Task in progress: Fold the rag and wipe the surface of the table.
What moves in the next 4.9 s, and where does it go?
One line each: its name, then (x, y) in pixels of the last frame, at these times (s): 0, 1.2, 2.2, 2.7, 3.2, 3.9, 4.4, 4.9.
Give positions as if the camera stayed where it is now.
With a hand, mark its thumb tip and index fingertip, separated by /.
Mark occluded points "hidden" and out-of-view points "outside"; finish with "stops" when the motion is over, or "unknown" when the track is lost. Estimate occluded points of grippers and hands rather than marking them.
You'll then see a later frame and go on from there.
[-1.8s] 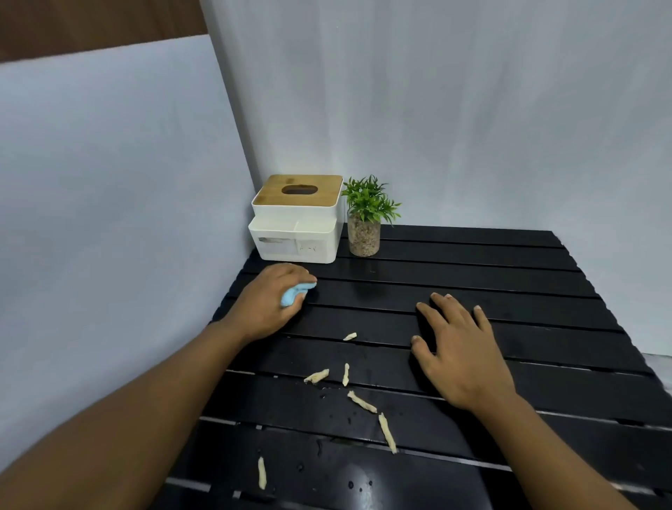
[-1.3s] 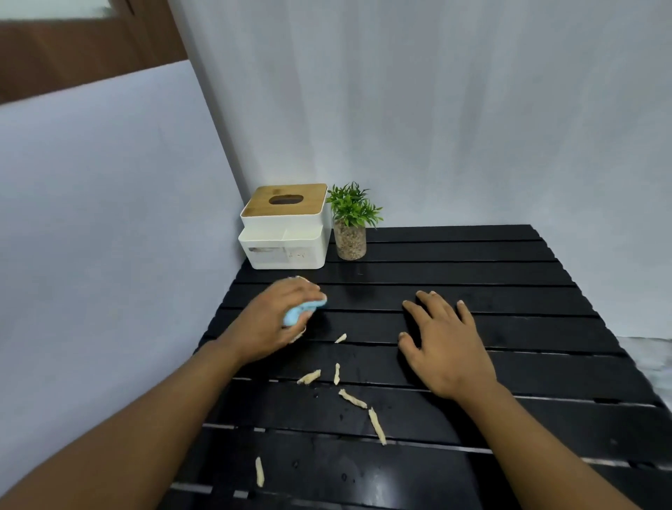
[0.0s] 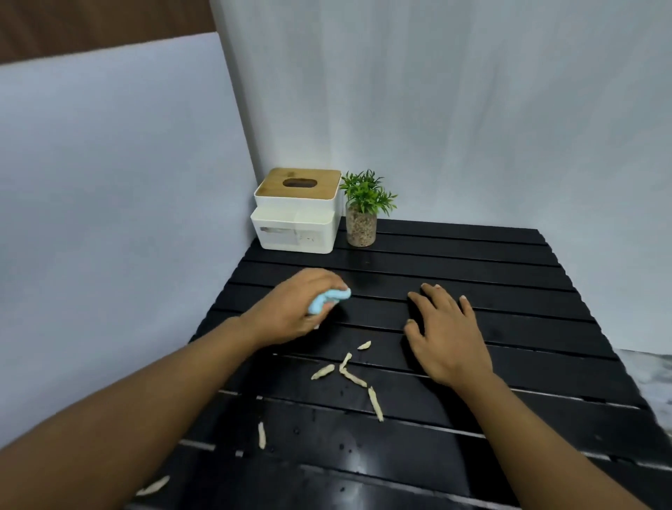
light blue rag: (327, 300) (323, 366) (372, 375) (258, 413) (250, 410) (371, 481) (214, 502) outside
beige food strip: (153, 486) (153, 486) (153, 486) (153, 486) (153, 486) outside stops
left hand: (337, 302)/(346, 287) (324, 371)/(330, 343) (375, 378)/(392, 362) (255, 421)/(268, 389) (257, 387)/(266, 358) (374, 486)/(374, 443) outside/(228, 472) outside/(354, 508)
right hand: (409, 317)/(411, 290) (445, 406)/(446, 363) (460, 409)/(451, 367) (483, 496)/(478, 440) (490, 502)/(480, 442) (486, 500)/(480, 439) (479, 499)/(479, 440) (486, 502)/(480, 440)

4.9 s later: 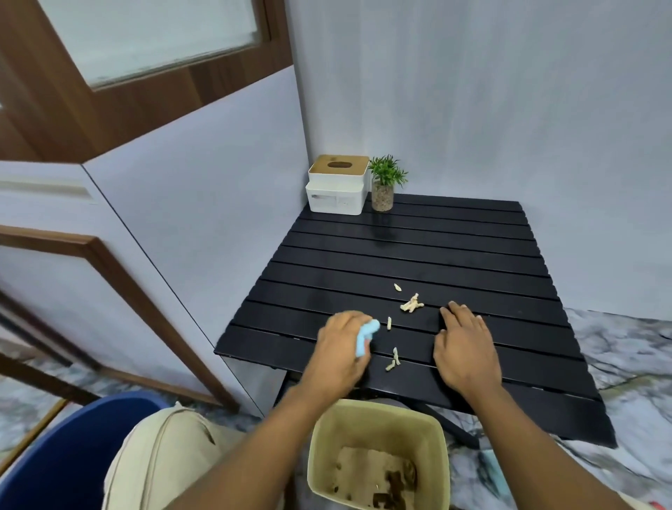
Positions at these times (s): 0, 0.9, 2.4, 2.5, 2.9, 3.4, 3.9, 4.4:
light blue rag: (365, 335) (271, 314) (503, 313) (513, 331) (413, 359) (461, 261) (411, 301) (449, 251)
left hand: (365, 336)/(370, 316) (269, 324)/(272, 306) (349, 304)/(350, 288) (351, 305)/(351, 290) (350, 307)/(350, 289) (353, 306)/(353, 289) (351, 289)/(354, 267) (351, 287)/(356, 266)
right hand: (442, 328)/(445, 306) (442, 329)/(446, 306) (502, 330)/(506, 292) (512, 338)/(515, 311) (413, 370)/(406, 334) (459, 264)/(466, 250) (421, 308)/(398, 291) (451, 256)/(447, 241)

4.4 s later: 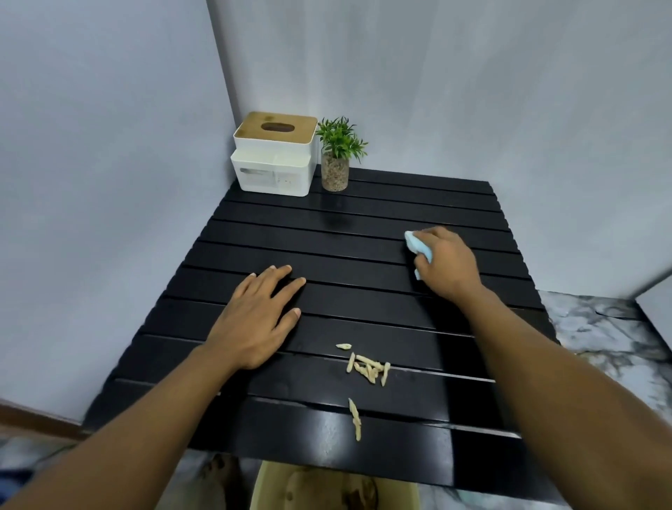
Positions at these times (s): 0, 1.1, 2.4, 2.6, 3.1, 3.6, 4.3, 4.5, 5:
light blue rag: (418, 249) (354, 398) (408, 340) (338, 405) (458, 273) (337, 259) (346, 422) (349, 421) (400, 429)
left hand: (295, 306)/(302, 274) (276, 337)/(286, 306) (276, 337)/(286, 306) (275, 338)/(285, 306) (290, 352)/(289, 306) (285, 347)/(289, 304) (295, 376)/(298, 352) (330, 384)/(328, 362) (392, 423)/(367, 324)
right hand: (421, 255)/(416, 235) (373, 408)/(333, 382) (424, 358)/(398, 324) (360, 425)/(324, 386) (462, 276)/(458, 264) (341, 271)/(334, 248) (378, 404)/(394, 362) (356, 426)/(369, 394) (409, 414)/(418, 409)

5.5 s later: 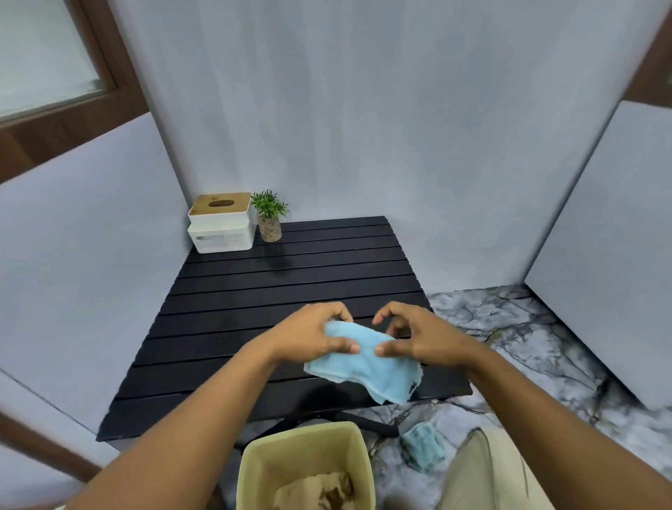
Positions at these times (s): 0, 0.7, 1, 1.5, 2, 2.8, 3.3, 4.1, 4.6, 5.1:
light blue rag: (364, 361) (397, 361) (394, 360) (403, 349) (395, 348) (395, 339) (398, 353) (395, 358) stops
left hand: (364, 347)/(353, 331) (376, 376)/(377, 342) (371, 371)/(374, 355) (370, 302)/(373, 316) (374, 330)/(360, 300) (387, 362)/(383, 344) (384, 393)/(385, 386) (386, 364)/(367, 323) (378, 368)/(363, 330) (350, 347)/(345, 315)
right hand: (373, 348)/(373, 325) (416, 361)/(412, 339) (416, 359)/(408, 347) (418, 309)/(414, 298) (412, 340)/(406, 334) (408, 339)/(408, 320) (425, 382)/(420, 374) (401, 354)/(404, 313) (404, 355)/(405, 317) (380, 331)/(377, 302)

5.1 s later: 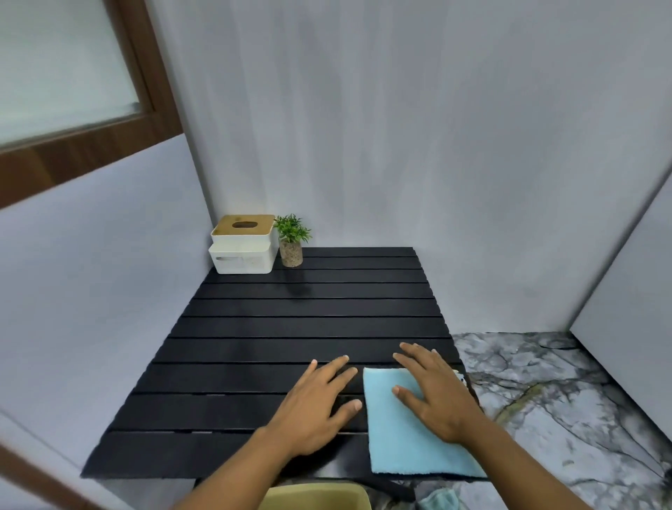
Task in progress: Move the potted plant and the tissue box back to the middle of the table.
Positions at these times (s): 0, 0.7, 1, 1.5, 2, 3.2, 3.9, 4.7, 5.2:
small potted plant: (291, 242) (291, 242) (289, 240) (328, 240) (390, 240) stops
white tissue box with wooden lid: (245, 244) (245, 244) (245, 244) (245, 244) (245, 244) (245, 244) (249, 243) (326, 241) (326, 242)
left hand: (359, 400)/(357, 360) (245, 260)/(229, 228) (267, 266)/(265, 246) (299, 275)/(300, 263) (366, 275)/(362, 261) (245, 264)/(222, 230) (243, 262)/(223, 230) (317, 261)/(299, 229) (317, 265)/(288, 231)
right hand: (395, 384)/(394, 348) (281, 261)/(300, 239) (278, 255)/(292, 242) (317, 254)/(331, 243) (377, 254)/(389, 242) (263, 269)/(289, 229) (258, 263)/(273, 226) (336, 262)/(353, 227) (338, 264)/(361, 230)

